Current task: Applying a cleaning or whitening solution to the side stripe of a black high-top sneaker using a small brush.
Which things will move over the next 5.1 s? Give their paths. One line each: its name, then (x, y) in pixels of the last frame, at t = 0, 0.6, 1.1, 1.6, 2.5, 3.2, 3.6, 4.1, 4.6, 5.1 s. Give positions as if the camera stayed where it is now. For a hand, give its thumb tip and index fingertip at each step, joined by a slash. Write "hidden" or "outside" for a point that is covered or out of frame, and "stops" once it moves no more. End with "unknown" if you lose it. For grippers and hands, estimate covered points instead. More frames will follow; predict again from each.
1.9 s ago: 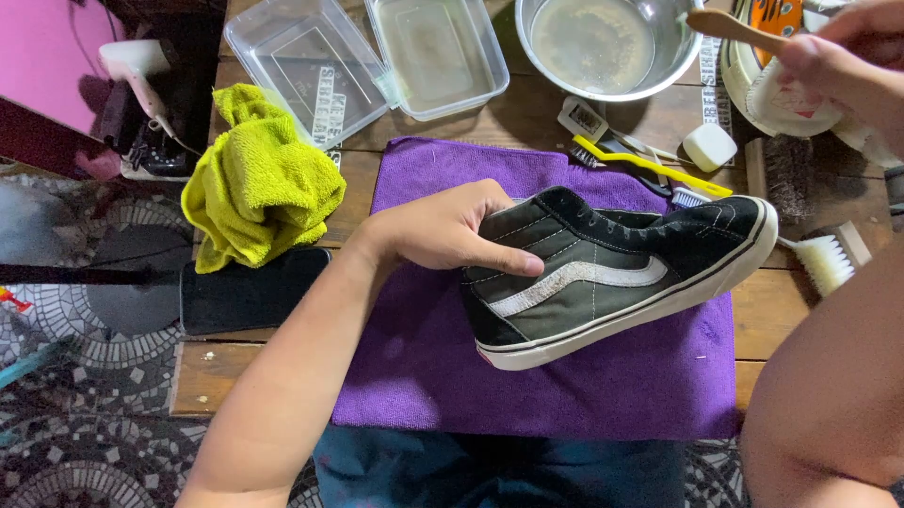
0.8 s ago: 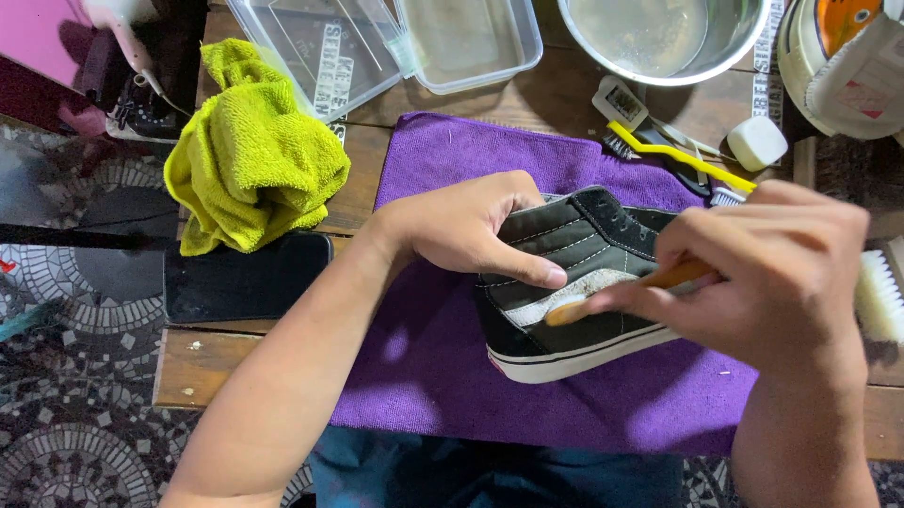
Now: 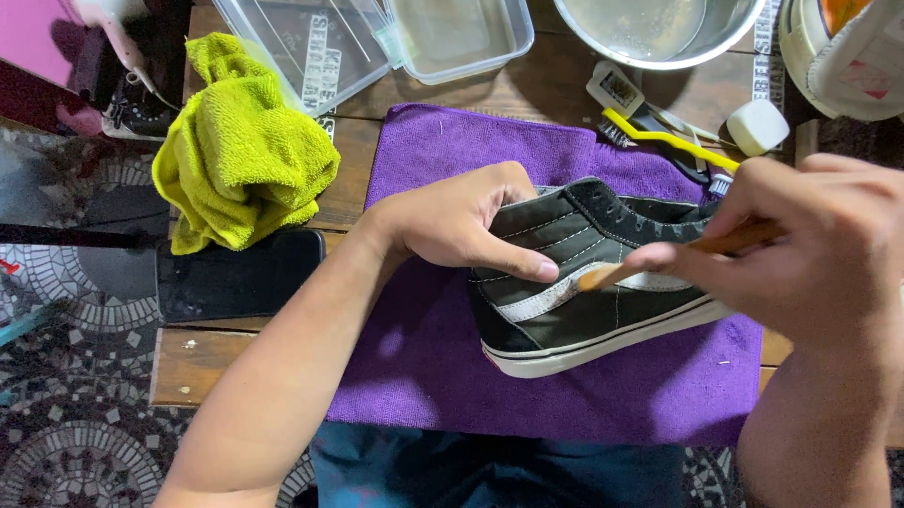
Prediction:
wooden toothbrush: (681, 254) (694, 244) (627, 282) (694, 257) (695, 233) (637, 277) (668, 259) (658, 260) (710, 237) (653, 274)
left hand: (553, 278)/(539, 278) (556, 278)/(540, 277) (553, 276)/(535, 273) (559, 283)/(534, 280) (558, 277)/(540, 274) (559, 276)/(505, 258) (552, 266)/(509, 256) (553, 264)/(526, 261) (553, 265)/(535, 264) (553, 269)/(519, 261)
right hand: (613, 257)/(726, 253) (628, 234)/(748, 241) (562, 282)/(675, 279) (623, 256)/(743, 258) (618, 244)/(731, 227) (571, 285)/(680, 275) (601, 258)/(711, 258) (595, 259)/(702, 267) (643, 234)/(759, 233) (589, 270)/(700, 278)

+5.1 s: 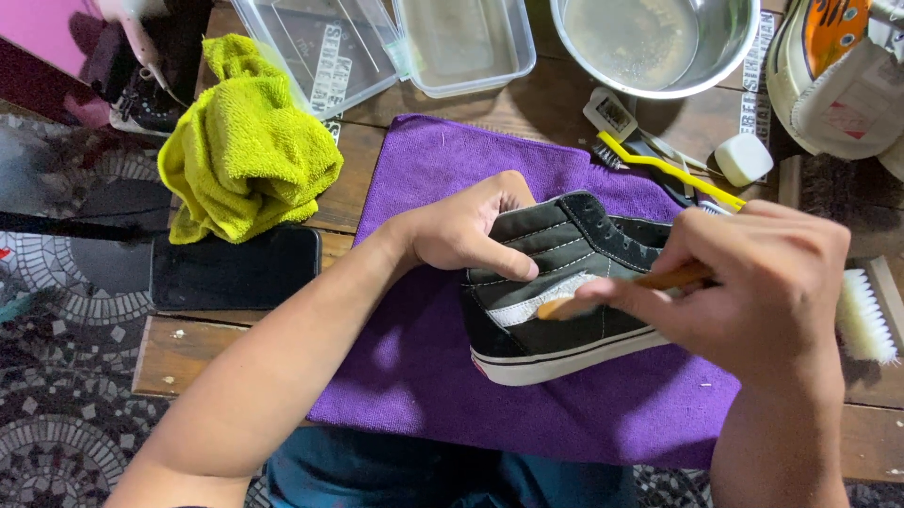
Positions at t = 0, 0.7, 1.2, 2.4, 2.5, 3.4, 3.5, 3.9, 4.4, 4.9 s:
wooden toothbrush: (636, 286) (628, 287) (669, 272) (664, 268) (616, 292) (658, 278) (656, 276) (648, 276) (603, 303) (632, 290)
left hand: (540, 278)/(508, 269) (539, 276)/(514, 270) (538, 274)/(521, 270) (540, 276)/(522, 274) (538, 276)/(518, 272) (540, 274)/(527, 274) (540, 276)/(527, 274) (541, 277)/(526, 275) (539, 276)/(519, 270) (540, 276)/(517, 270)
right hand: (575, 280)/(680, 293) (564, 283)/(676, 291) (612, 267)/(715, 271) (595, 268)/(699, 274) (552, 285)/(659, 298) (599, 266)/(707, 284) (593, 265)/(698, 280) (587, 263)/(698, 280) (529, 292)/(651, 310) (568, 275)/(672, 294)

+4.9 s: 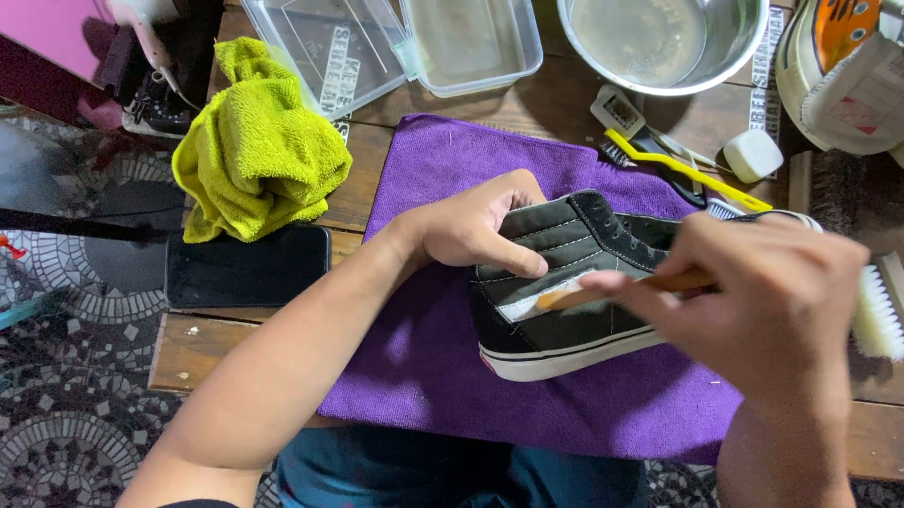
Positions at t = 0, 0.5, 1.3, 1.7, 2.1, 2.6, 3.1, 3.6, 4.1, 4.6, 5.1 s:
wooden toothbrush: (638, 288) (656, 279) (634, 286) (626, 287) (617, 293) (663, 275) (646, 275) (664, 267) (644, 278) (598, 296) (645, 283)
right hand: (574, 273)/(678, 292) (615, 289)/(692, 282) (590, 281)/(662, 294) (579, 283)/(653, 296) (566, 291)/(646, 302) (619, 271)/(685, 280) (598, 275)/(671, 284) (620, 267)/(689, 272) (600, 275)/(665, 287) (547, 292)/(626, 304) (599, 278)/(671, 291)

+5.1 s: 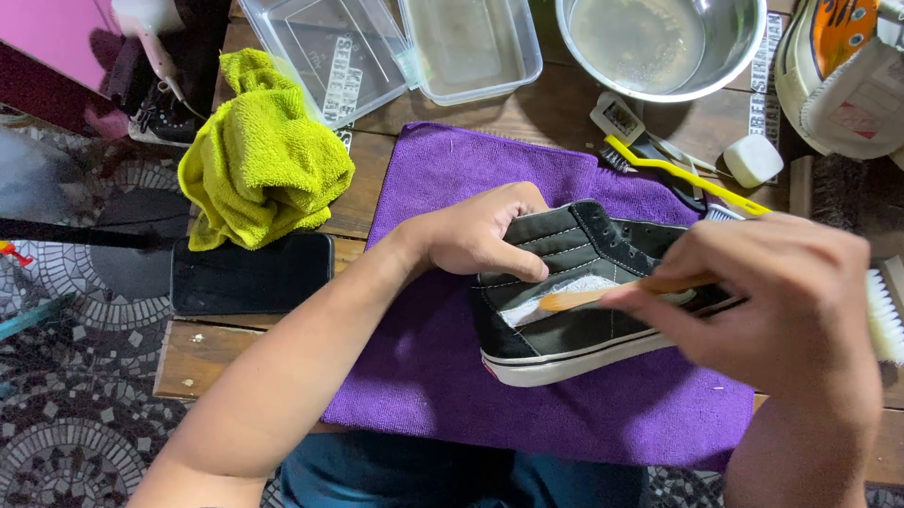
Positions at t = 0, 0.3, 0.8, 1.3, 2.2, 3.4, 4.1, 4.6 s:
wooden toothbrush: (644, 288) (610, 300) (655, 281) (636, 287) (594, 304) (635, 287) (665, 271) (610, 294)
right hand: (599, 283)/(670, 296) (566, 295)/(640, 305) (608, 283)/(688, 292) (594, 286)/(660, 296) (550, 297)/(623, 312) (591, 287)/(670, 296) (620, 276)/(696, 278) (559, 295)/(645, 302)

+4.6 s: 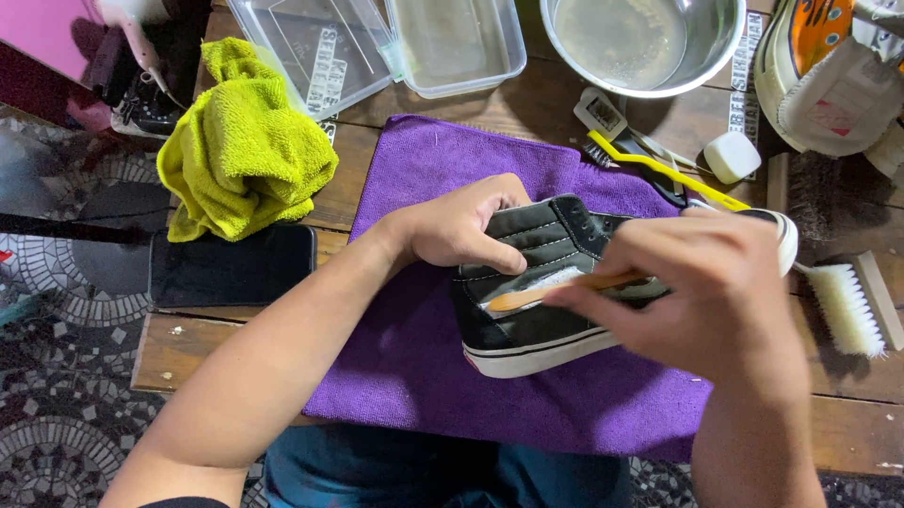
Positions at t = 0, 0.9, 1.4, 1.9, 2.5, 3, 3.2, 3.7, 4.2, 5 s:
black high-top sneaker: (590, 279) (594, 278) (598, 284) (596, 281) (596, 281) (608, 288) (608, 287) (605, 286) (607, 287) (612, 292)
wooden toothbrush: (588, 284) (593, 280) (643, 265) (612, 279) (601, 278) (737, 61) (710, 65) (703, 71) (699, 72) (785, 85)
left hand: (524, 272)/(501, 262) (527, 269)/(501, 257) (527, 271)/(498, 256) (527, 271)/(499, 254) (528, 269)/(499, 255) (528, 269)/(510, 262) (528, 268)/(507, 261) (526, 269)/(521, 265) (528, 272)/(503, 262) (537, 281)/(534, 279)
right hand: (538, 285)/(622, 291) (550, 283)/(620, 289) (601, 262)/(670, 272) (570, 283)/(635, 286) (560, 275)/(620, 287) (746, 90)/(761, 77) (712, 82)/(716, 76) (700, 85)/(706, 75) (700, 88)/(700, 77) (797, 109)/(797, 94)

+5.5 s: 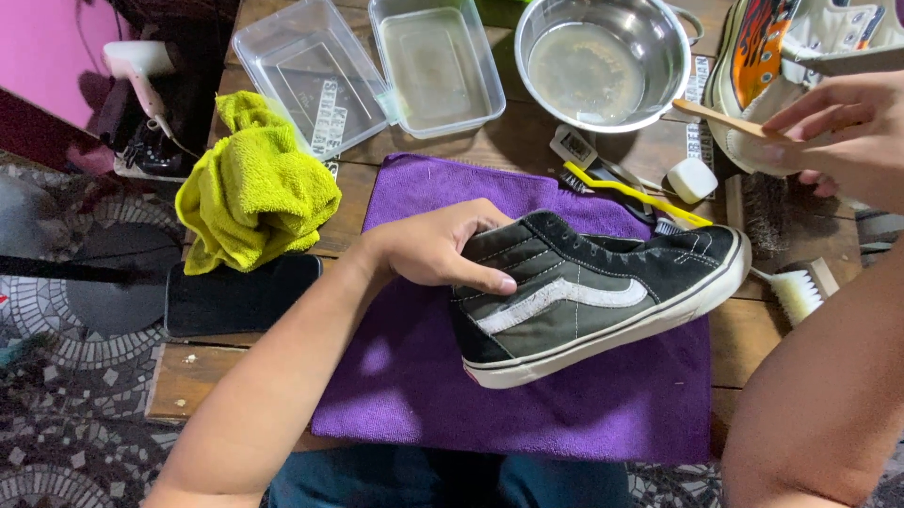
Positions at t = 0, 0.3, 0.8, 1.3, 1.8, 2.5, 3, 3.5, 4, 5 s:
wooden toothbrush: (749, 128) (779, 111) (634, 268) (601, 288) (636, 265) (633, 267) (655, 262) (651, 262) (642, 265) (633, 272)
left hand: (515, 292)/(532, 285) (515, 289)/(532, 281) (535, 292)/(515, 290) (536, 290)/(514, 292) (538, 284)/(510, 285) (538, 286)/(517, 284) (536, 283)/(526, 285) (531, 285)/(535, 290) stops
right hand: (749, 148)/(766, 134) (794, 104)/(838, 105) (585, 262)/(668, 259) (542, 269)/(638, 280) (585, 247)/(670, 260) (581, 255)/(665, 260) (603, 250)/(689, 260) (625, 264)/(663, 256) (620, 276)/(651, 267) (603, 290)/(642, 273)

